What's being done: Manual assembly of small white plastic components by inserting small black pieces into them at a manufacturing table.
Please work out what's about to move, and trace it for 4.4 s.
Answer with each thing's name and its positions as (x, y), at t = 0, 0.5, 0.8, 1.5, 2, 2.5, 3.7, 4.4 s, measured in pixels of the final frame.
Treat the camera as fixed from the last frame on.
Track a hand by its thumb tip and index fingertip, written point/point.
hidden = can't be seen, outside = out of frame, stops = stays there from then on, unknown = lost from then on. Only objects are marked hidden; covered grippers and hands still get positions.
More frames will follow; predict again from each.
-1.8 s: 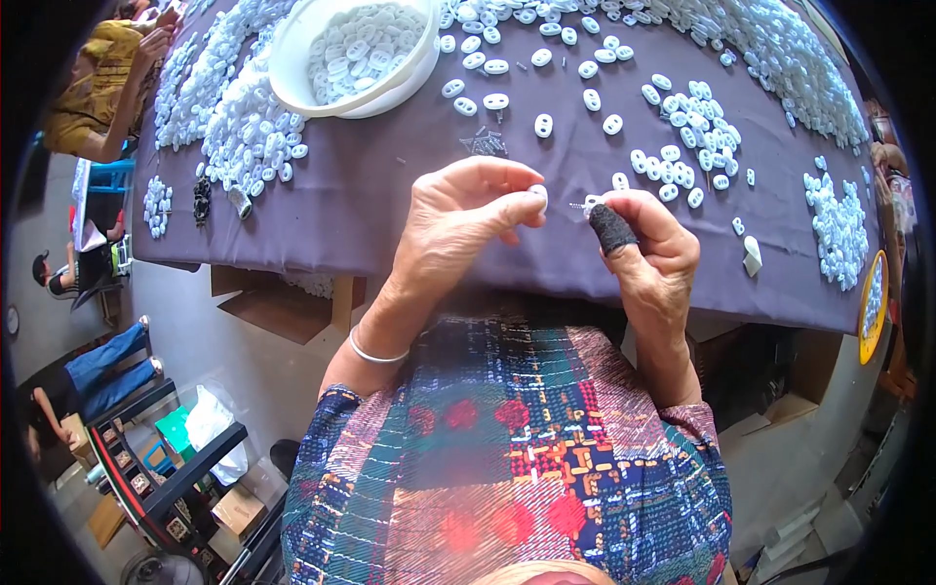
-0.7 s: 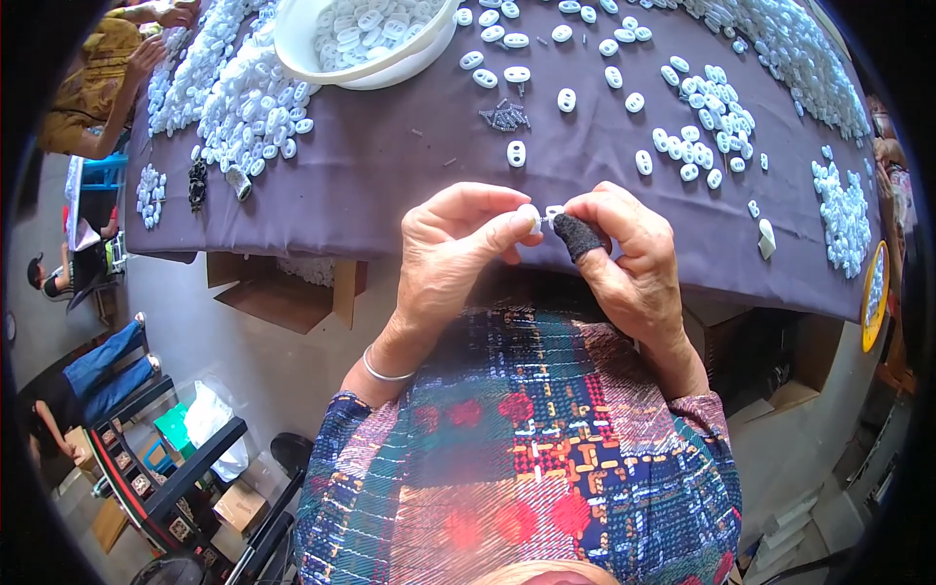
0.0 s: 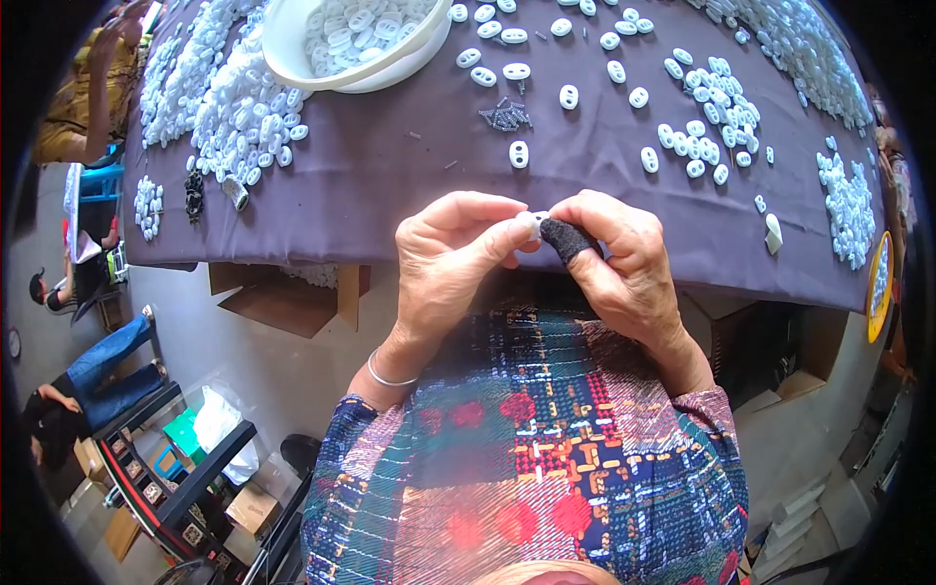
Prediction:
white oval two-hole plastic shell: (528, 224) (525, 224) (524, 223) (518, 193) (535, 209) (535, 215) (521, 211) (518, 204)
left hand: (523, 225)/(520, 208) (520, 230)/(517, 214) (521, 227)/(515, 214) (505, 195)/(503, 187) (524, 202)/(519, 197) (524, 215)/(527, 210) unknown
right hand: (562, 235)/(557, 222) (562, 238)/(555, 227) (562, 235)/(552, 226) (543, 226)/(538, 189) (545, 243)/(550, 204) (539, 246)/(550, 217) (519, 243)/(527, 209) (527, 240)/(524, 188)

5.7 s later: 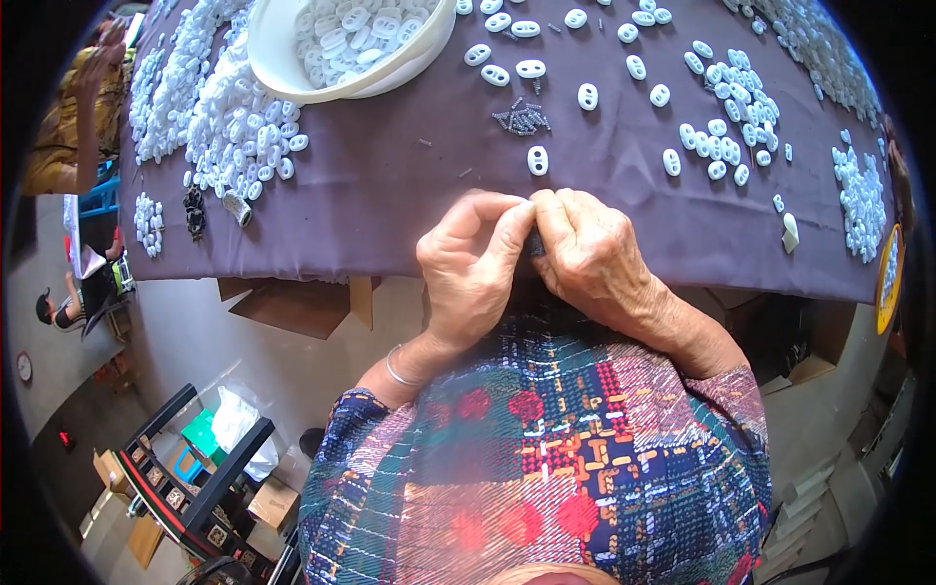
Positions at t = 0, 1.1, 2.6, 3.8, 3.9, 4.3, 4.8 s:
left hand: (528, 213)/(525, 210) (538, 79)/(536, 59) (557, 220)/(552, 211) (489, 161)/(481, 151) stops
right hand: (544, 242)/(538, 205) (648, 178)/(650, 145) (592, 114)/(587, 101) (700, 207)/(708, 174) (695, 224)/(702, 191) (736, 202)/(742, 162) (720, 178)/(718, 137)

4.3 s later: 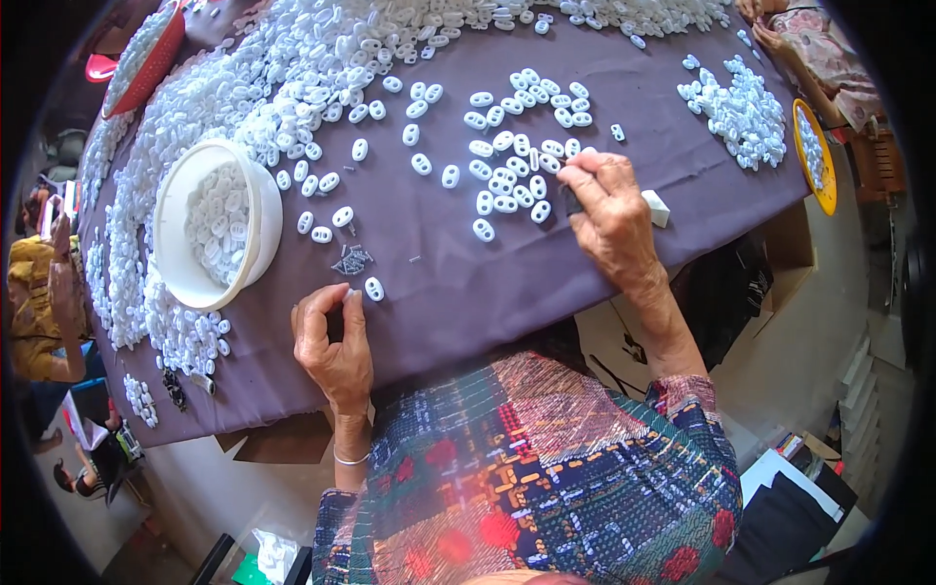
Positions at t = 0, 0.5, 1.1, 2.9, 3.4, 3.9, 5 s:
small white plastic insert: hidden hidden hidden hidden (409, 194) (452, 251) (477, 255)
left hand: (353, 295)/(342, 290) (354, 294)/(343, 289) (365, 296)/(353, 293) (371, 291)/(358, 288) (361, 291)/(347, 290) (360, 300)/(347, 297) (381, 279)/(372, 270)
right hand: (584, 211)/(564, 174) (551, 203)/(522, 172) (471, 179)/(437, 165) (431, 150)/(417, 134) (417, 201)/(402, 191) (459, 250)/(444, 234) (484, 262)/(476, 245)

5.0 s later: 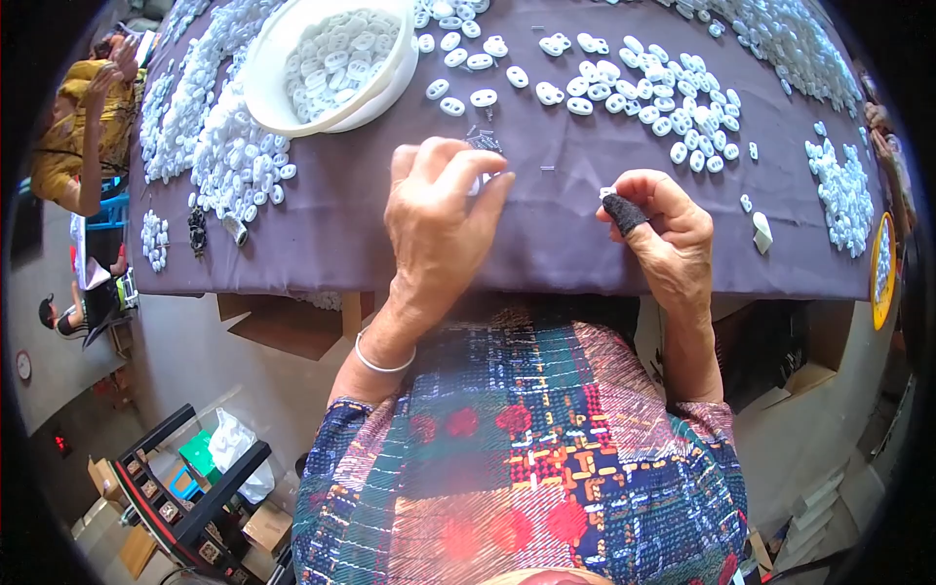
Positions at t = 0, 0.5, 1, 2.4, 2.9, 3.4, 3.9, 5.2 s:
small white plastic insert: (607, 195) (601, 200) (548, 227) (539, 230) (553, 226) (553, 232) (517, 251) (542, 216)
tiny dark metal spring: hidden hidden hidden hidden hidden (489, 195) (505, 254) hidden
left hand: (497, 179)/(496, 164) (543, 195)/(541, 183) (528, 238)/(517, 216) (508, 236)/(508, 227) (457, 221)/(445, 213) (476, 202)/(472, 190) (496, 261)/(483, 240) (520, 234)/(513, 223)
right hand: (612, 205)/(609, 185) (611, 209)/(603, 193) (572, 235)/(557, 223) (553, 235)/(543, 231) (560, 234)/(555, 228) (563, 238)/(558, 233) (543, 262)/(532, 249) (551, 221)/(546, 226)

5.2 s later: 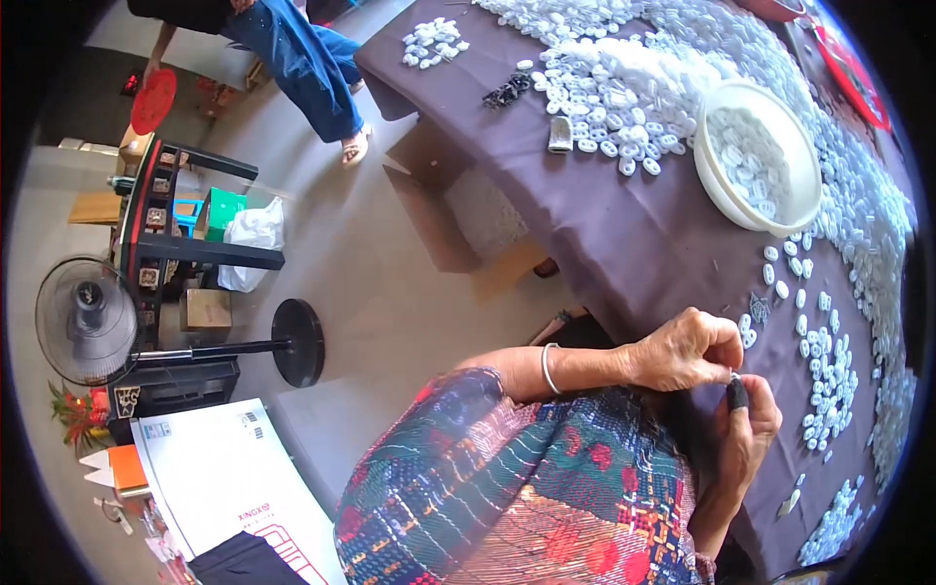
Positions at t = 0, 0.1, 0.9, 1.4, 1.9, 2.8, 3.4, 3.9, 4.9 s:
white oval two-hole plastic shell: (744, 323) (744, 323) (744, 323) (744, 323) (744, 323) (744, 323) (743, 339) (732, 366) hidden
tiny dark metal spring: hidden hidden (725, 360) (729, 368) (734, 369) (741, 372) (740, 372) (729, 372) (717, 381)
left hand: (727, 378)/(728, 368) (726, 373)/(727, 361) (720, 338)/(725, 338) (726, 366)/(721, 363) (721, 363)/(720, 359) (728, 290)/(731, 283) (732, 339)/(736, 325) (726, 358)/(726, 346) unknown

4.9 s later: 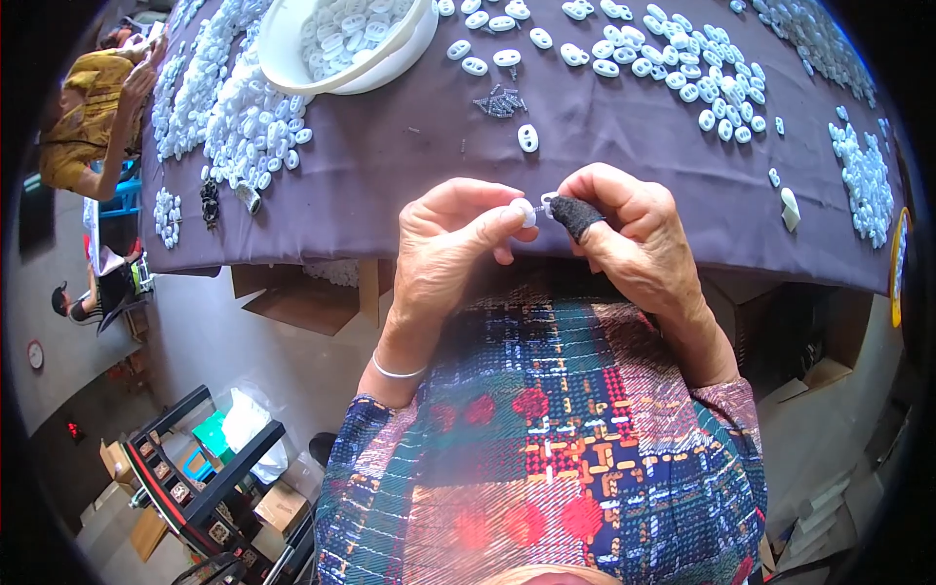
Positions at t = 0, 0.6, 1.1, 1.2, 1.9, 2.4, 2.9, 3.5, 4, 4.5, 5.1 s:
small white plastic insert: (548, 202) (536, 202) (535, 206) (535, 206) (527, 192) hidden hidden hidden hidden hidden hidden
white oval two-hole plastic shell: hidden (526, 214) (524, 214) (525, 213) (518, 199) (524, 190) (528, 201) (532, 196) (532, 191) (529, 191) hidden
right hand: (567, 214)/(559, 208) (558, 215)/(548, 211) (559, 215)/(548, 218) (559, 215)/(549, 218) (552, 210)/(535, 198) (543, 227)/(541, 183) (540, 237)/(550, 199) (551, 222)/(548, 179) (556, 224)/(544, 187) (547, 232)/(544, 200) (544, 234)/(538, 202)

